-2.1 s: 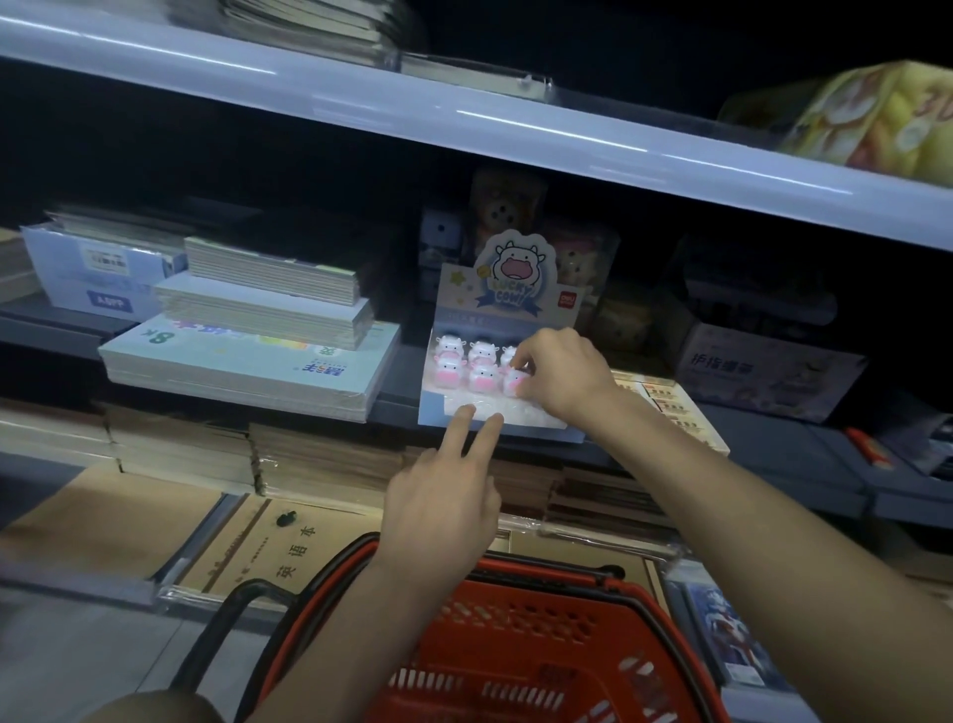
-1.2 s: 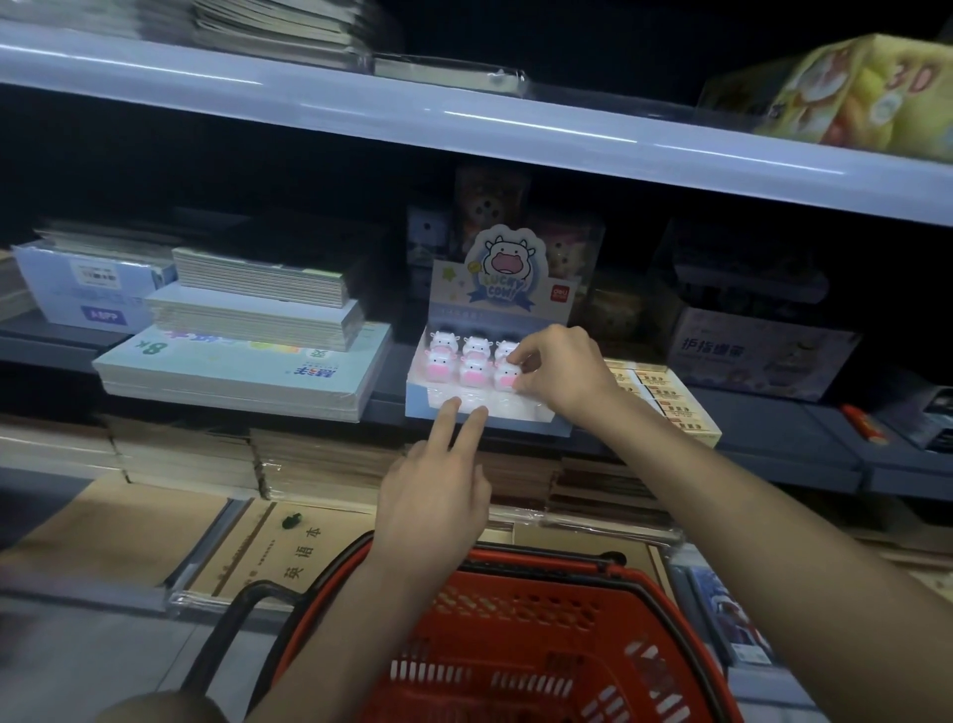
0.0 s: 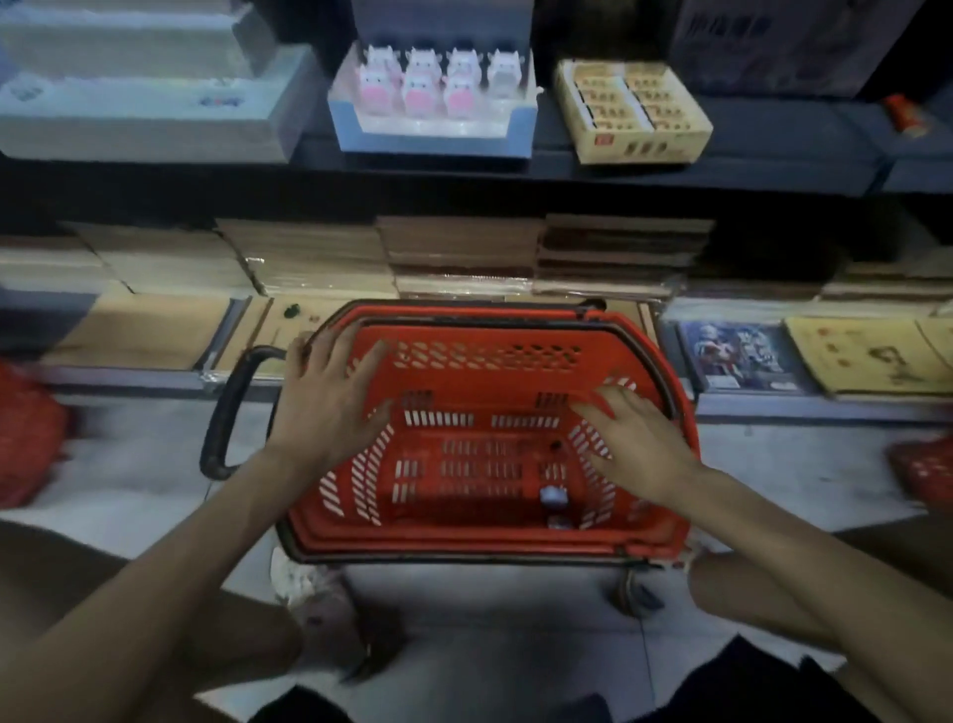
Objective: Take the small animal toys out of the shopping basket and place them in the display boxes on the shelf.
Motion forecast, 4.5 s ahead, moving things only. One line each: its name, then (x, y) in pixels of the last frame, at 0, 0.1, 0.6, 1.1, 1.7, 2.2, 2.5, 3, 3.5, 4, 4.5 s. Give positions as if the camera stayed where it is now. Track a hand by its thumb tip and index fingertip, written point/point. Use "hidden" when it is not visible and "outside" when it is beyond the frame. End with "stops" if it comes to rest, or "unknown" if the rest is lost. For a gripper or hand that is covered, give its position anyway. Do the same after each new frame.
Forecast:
blue and white cow toy: (554, 496) (554, 496) (554, 496) (548, 502) (538, 438) (527, 359) (518, 287) (507, 239) (513, 202) (491, 192) (508, 195)
blue and white cow toy: (558, 522) (558, 522) (558, 522) (558, 522) (547, 468) (511, 400) (485, 343) (463, 265) (449, 236) (413, 172) (433, 174)
left hand: (395, 402)/(378, 342) (377, 425)/(365, 358) (360, 478)/(343, 405) (362, 492)/(339, 422) (368, 461)/(354, 390) (381, 430)/(364, 366) (424, 367)/(405, 318) (469, 251)/(513, 250) (479, 206)/(503, 238) (496, 196)/(486, 172) (503, 228)/(503, 151)
right hand: (593, 465)/(584, 412) (612, 497)/(598, 446) (578, 533)/(564, 497) (564, 517)/(551, 505) (562, 483)/(548, 454) (538, 415)/(519, 382) (518, 353)/(493, 318) (478, 304)/(457, 259) (503, 220)/(519, 163) (521, 215)/(515, 190) (504, 210)/(510, 171)

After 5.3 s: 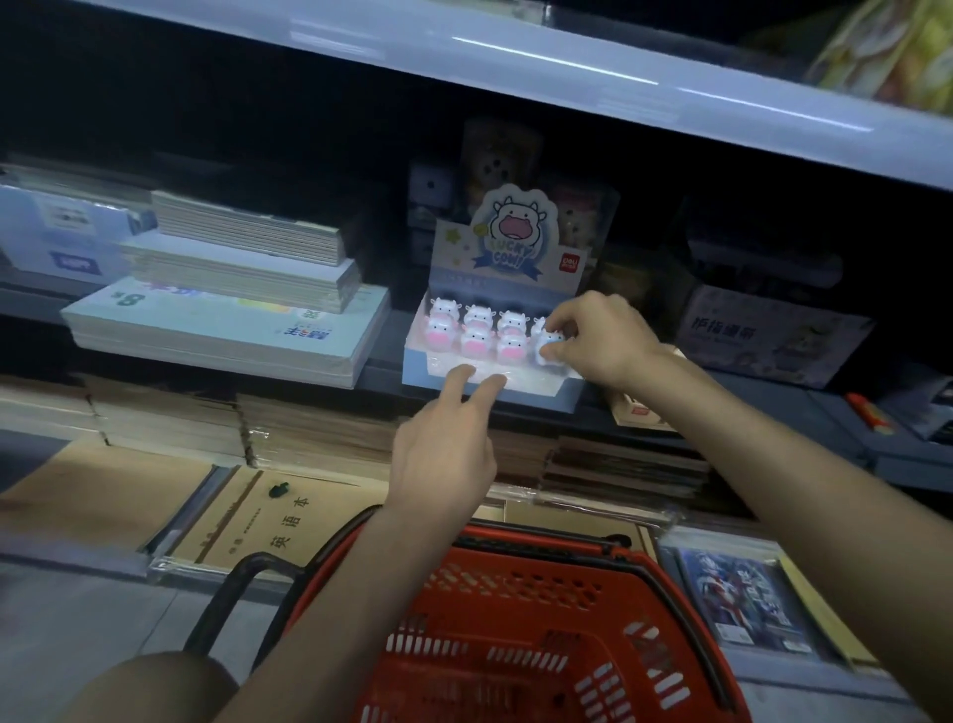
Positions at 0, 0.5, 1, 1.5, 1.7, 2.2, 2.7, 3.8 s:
blue and white cow toy: hidden hidden (479, 412) (519, 456) (551, 466) (568, 463) (558, 459) (429, 336)
left hand: (473, 420)/(495, 361) (464, 419)/(491, 365) (492, 409)/(511, 344) (550, 478)/(521, 429) (569, 490)/(560, 445) (552, 452)/(548, 446) (517, 433)/(536, 437) (406, 368)/(407, 324)
right hand: (540, 346)/(546, 325) (537, 364)/(552, 338) (559, 331)/(545, 315) (572, 476)/(561, 460) (569, 482)/(567, 460) (581, 479)/(589, 438) (560, 488)/(568, 439) (424, 358)/(435, 332)

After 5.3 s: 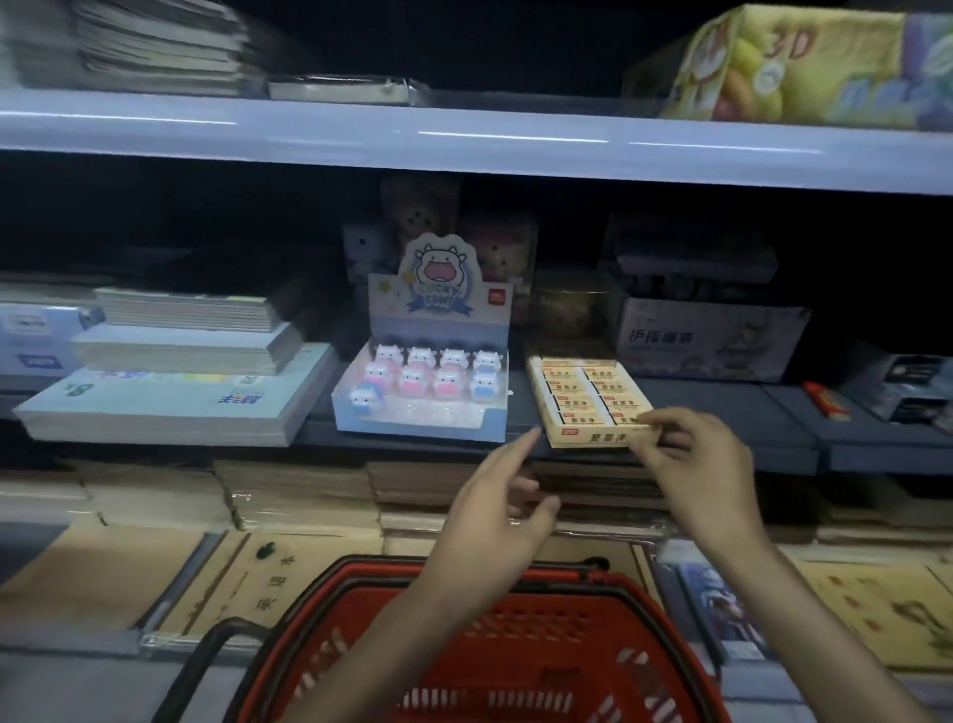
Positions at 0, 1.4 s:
left hand: (552, 492)/(537, 417) (373, 444)/(324, 384)
right hand: (630, 440)/(635, 418) (513, 467)/(509, 410)

